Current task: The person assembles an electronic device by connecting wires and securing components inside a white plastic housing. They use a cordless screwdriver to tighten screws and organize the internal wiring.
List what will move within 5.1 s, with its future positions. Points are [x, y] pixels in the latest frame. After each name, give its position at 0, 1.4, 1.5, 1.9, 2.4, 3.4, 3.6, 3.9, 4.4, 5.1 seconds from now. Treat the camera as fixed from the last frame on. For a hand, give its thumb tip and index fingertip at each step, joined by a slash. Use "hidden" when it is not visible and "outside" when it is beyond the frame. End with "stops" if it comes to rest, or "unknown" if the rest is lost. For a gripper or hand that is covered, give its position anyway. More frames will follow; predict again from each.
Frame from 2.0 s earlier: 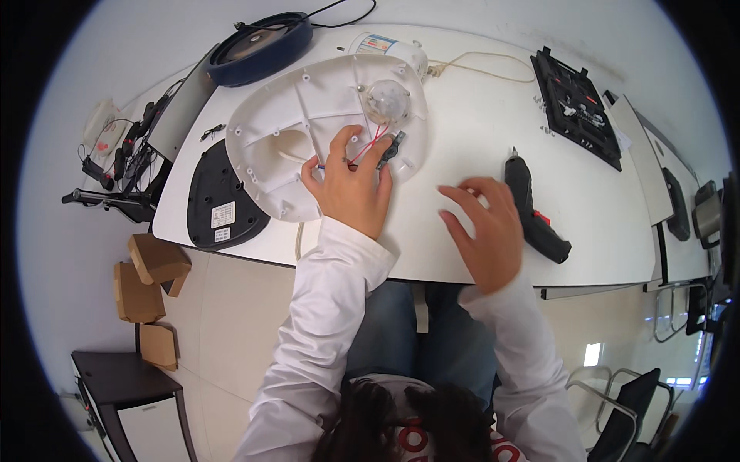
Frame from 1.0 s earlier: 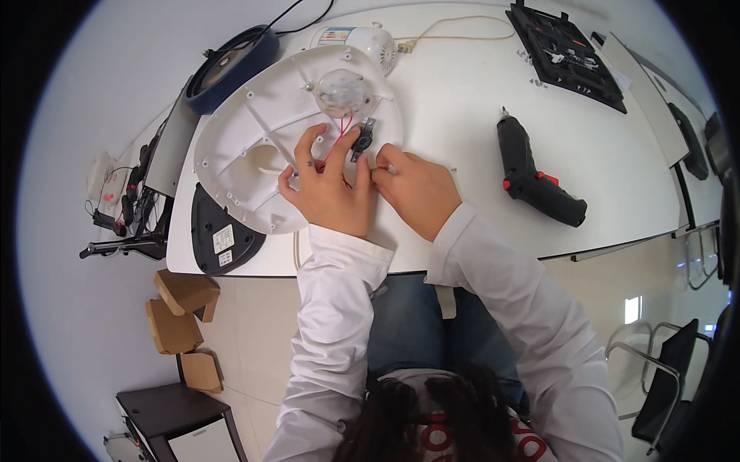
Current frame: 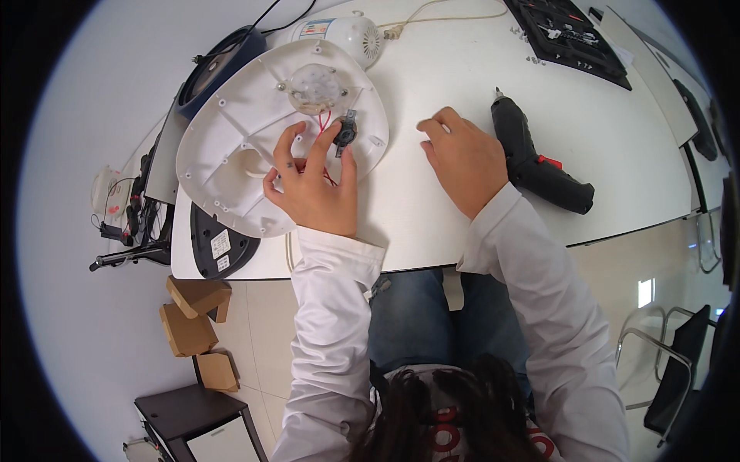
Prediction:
left hand: [349, 155]/[339, 129] [348, 160]/[352, 134] [346, 162]/[351, 135] [344, 165]/[350, 138] [341, 165]/[347, 140] [342, 167]/[347, 141] [343, 168]/[348, 141] [350, 167]/[359, 137] [355, 158]/[358, 133] unknown
right hand: [428, 144]/[427, 136] [431, 130]/[413, 98] [502, 96]/[487, 68] [605, 85]/[605, 79] [591, 76]/[590, 70] [590, 75]/[591, 73] [590, 75]/[592, 73] [601, 71]/[604, 70] [383, 127]/[383, 116] [376, 114]/[378, 107]

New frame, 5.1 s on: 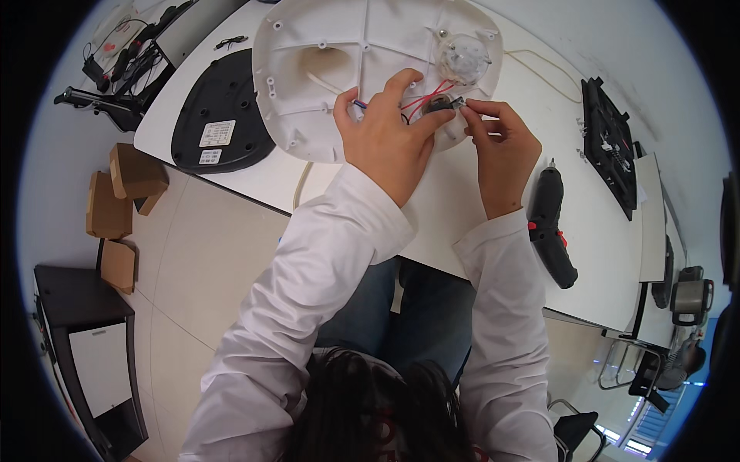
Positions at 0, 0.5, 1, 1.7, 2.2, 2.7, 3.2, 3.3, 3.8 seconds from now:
black and red cordless screwdriver: [546, 224] [546, 224] [546, 224] [546, 224] [546, 224] [546, 224] [546, 224] [545, 222] [559, 204]
right hand: [463, 111]/[468, 106] [463, 110]/[468, 106] [460, 107]/[467, 103] [461, 107]/[469, 104] [459, 109]/[465, 103] [457, 107]/[469, 105] [556, 265]/[582, 215] [550, 273]/[572, 222] [538, 244]/[550, 229]

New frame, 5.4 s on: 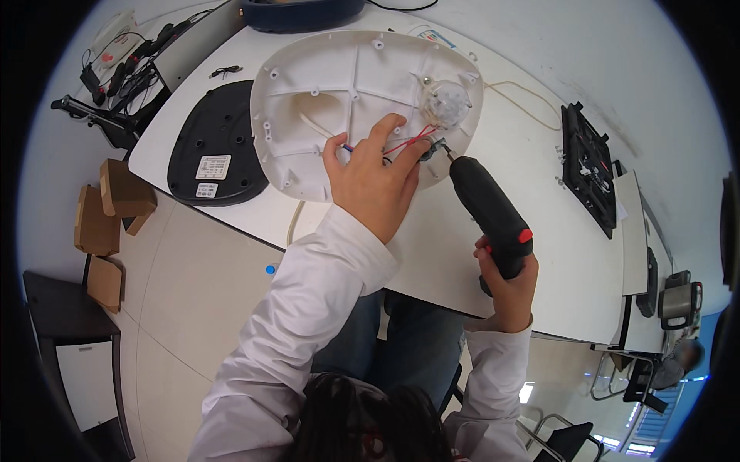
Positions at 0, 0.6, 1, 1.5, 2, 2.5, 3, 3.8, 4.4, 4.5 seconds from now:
right hand: [477, 251]/[486, 234] [471, 249]/[486, 238] [468, 249]/[484, 238] [467, 248]/[484, 237] [466, 249]/[483, 238] [470, 248]/[487, 237] [466, 249]/[484, 236] [469, 244]/[504, 214] [457, 249]/[507, 222] [456, 249]/[509, 216]

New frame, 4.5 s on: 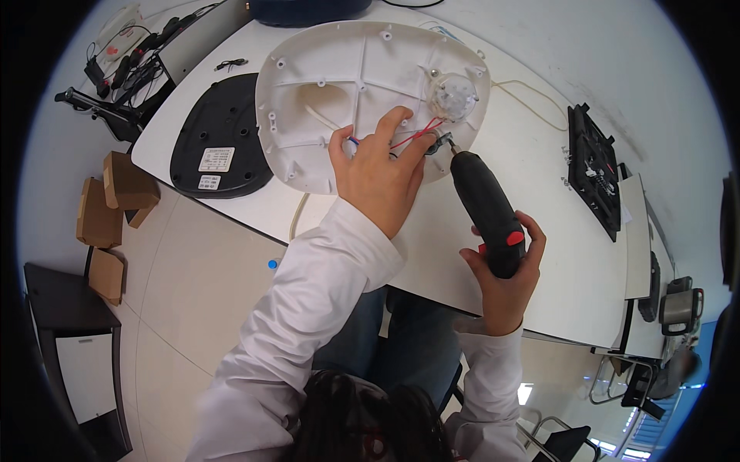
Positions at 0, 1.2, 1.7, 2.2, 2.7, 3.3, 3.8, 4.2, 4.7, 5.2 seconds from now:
black and red cordless screwdriver: [488, 210] [486, 207] [486, 206] [490, 203] [488, 202] [561, 252] [550, 249] [553, 240] stops
left hand: [412, 161]/[429, 140] [411, 161]/[429, 138] [410, 161]/[428, 138] [408, 165]/[429, 138] [407, 162]/[428, 137] [403, 166]/[421, 139] [394, 165]/[411, 137] [388, 163]/[404, 134] [398, 167]/[416, 139] [405, 169]/[422, 143]
right hand: [461, 247]/[515, 215] [462, 247]/[512, 203] [463, 247]/[514, 201] [466, 243]/[521, 195] [464, 243]/[520, 196] [545, 279]/[573, 256] [526, 268]/[562, 243] [560, 238]/[573, 218] [593, 210]/[596, 211] [606, 211]/[608, 204]

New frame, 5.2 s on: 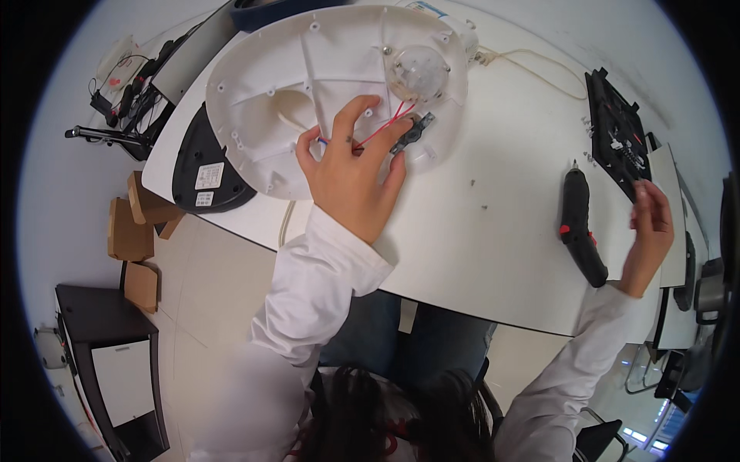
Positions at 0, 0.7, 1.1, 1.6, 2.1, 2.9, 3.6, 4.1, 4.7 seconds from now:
left hand: [396, 160]/[408, 130] [395, 156]/[412, 124] [391, 153]/[411, 120] [390, 153]/[410, 125] [391, 152]/[410, 125] [391, 154]/[411, 122] [389, 155]/[408, 130] [391, 158]/[405, 131] [388, 158]/[396, 149]
right hand: [637, 190]/[638, 182] [403, 157]/[407, 152] [403, 153]/[407, 149] [404, 153]/[407, 151] [403, 154]/[409, 154] [403, 154]/[410, 154] [401, 151]/[410, 153] [407, 155]/[407, 150] [588, 265]/[610, 217]

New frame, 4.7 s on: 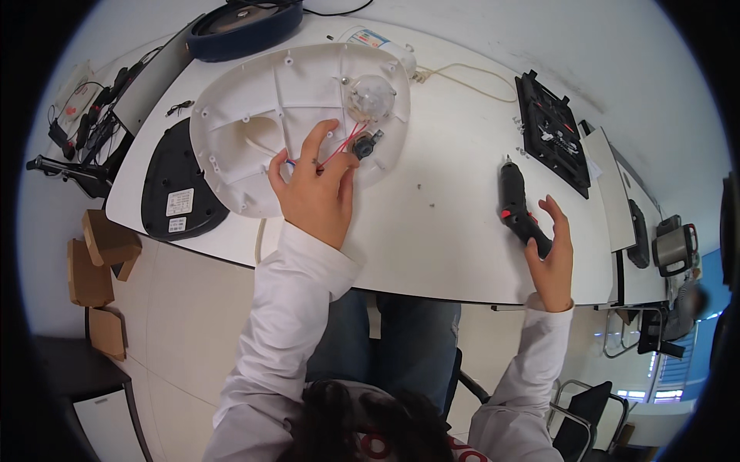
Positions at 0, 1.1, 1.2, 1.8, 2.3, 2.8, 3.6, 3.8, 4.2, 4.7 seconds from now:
black and red cordless screwdriver: [517, 211] [432, 219] [426, 217] [418, 214] [416, 213] [408, 221] [406, 221] [405, 219] [404, 219] [398, 221]
right hand: [533, 240]/[545, 196] [432, 261]/[443, 241] [427, 258]/[439, 238] [419, 254]/[430, 235] [417, 255]/[429, 237] [407, 264]/[421, 237] [405, 264]/[419, 233] [404, 263]/[420, 231] [405, 263]/[419, 229] [404, 265]/[417, 225]

